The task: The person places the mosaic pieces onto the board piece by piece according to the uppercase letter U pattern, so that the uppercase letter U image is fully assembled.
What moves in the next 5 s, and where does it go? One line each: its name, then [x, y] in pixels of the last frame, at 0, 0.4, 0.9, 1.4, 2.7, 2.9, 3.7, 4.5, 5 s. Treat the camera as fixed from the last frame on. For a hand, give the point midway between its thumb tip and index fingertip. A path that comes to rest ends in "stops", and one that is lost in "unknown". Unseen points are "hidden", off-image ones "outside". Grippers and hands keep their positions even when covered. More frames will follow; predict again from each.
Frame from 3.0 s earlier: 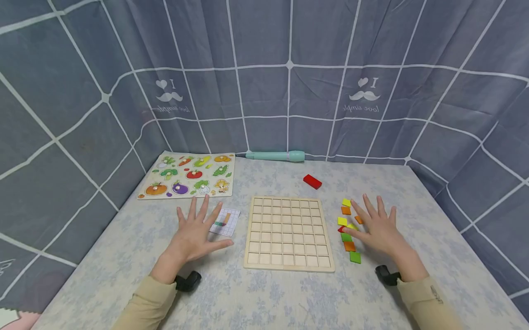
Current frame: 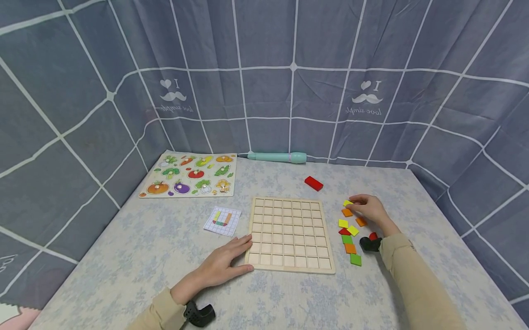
yellow square tile: [348, 204] [348, 203] [314, 191] [273, 201] [268, 210] stops
right hand: [346, 203] [346, 202] [313, 191] [270, 201] [269, 205] [286, 200] [338, 217] [341, 220] [340, 222]

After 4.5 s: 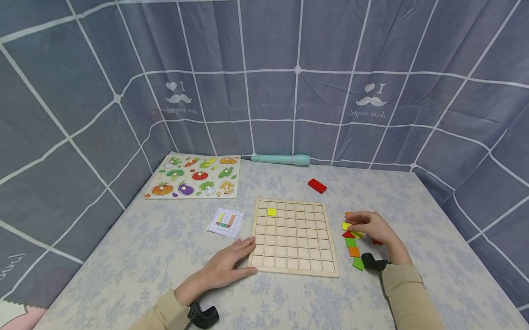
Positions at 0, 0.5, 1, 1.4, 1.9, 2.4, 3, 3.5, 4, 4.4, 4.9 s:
yellow square tile: [346, 225] [346, 226] [346, 225] [346, 224] [346, 224] [332, 213] [281, 214] [270, 218] stops
right hand: [345, 223] [343, 224] [342, 223] [341, 223] [341, 223] [328, 212] [276, 213] [264, 219] [266, 220] [269, 221] [317, 208]

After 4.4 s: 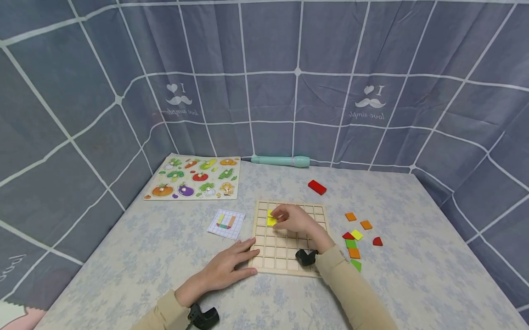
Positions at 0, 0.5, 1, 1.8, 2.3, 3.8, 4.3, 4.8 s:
yellow square tile: [357, 235] [357, 235] [357, 235] [357, 235] [356, 234] [353, 220] [320, 210] [275, 223]
right hand: [269, 222] [317, 209] [349, 212] [356, 226] [356, 230] [350, 221] [318, 212] [273, 224]

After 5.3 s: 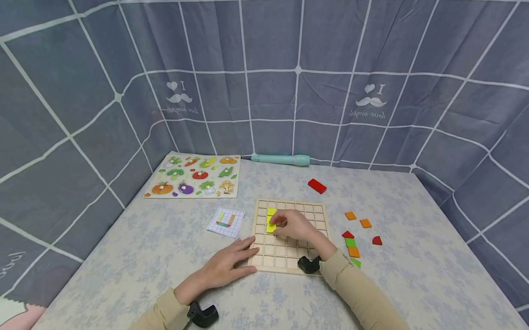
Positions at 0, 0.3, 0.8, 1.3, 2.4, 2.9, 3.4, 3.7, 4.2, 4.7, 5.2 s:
red quarter-circle tile: [348, 235] [348, 235] [348, 235] [348, 235] [348, 235] [347, 234] [347, 235] [347, 235] [343, 234] [344, 233] [331, 220]
right hand: [269, 230] [268, 230] [278, 223] [320, 205] [349, 230] [348, 233] [347, 234] [346, 234] [342, 234] [342, 234] [328, 221]

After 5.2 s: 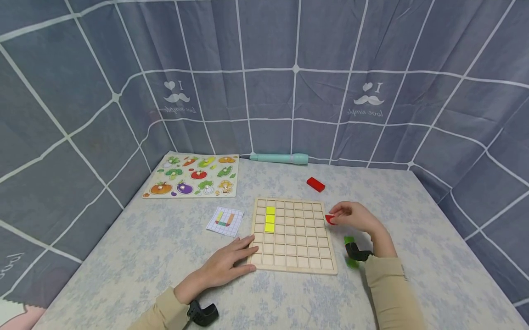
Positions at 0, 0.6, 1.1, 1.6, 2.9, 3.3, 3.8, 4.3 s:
red quarter-circle tile: [330, 218] [276, 228] [269, 236] stops
right hand: [327, 219] [275, 229] [269, 236] [271, 234] [346, 222] [348, 230] [348, 235] [347, 239]

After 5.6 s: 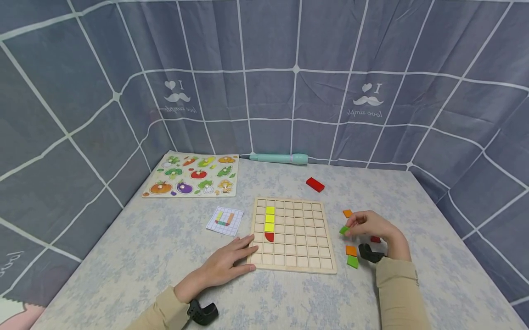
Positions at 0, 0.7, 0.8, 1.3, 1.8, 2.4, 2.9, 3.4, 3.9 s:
green square tile: [344, 229] [297, 222] [292, 224] [281, 236] stops
right hand: [344, 231] [296, 220] [291, 223] [279, 234] [277, 237] [297, 224] [332, 234] [345, 254] [348, 259]

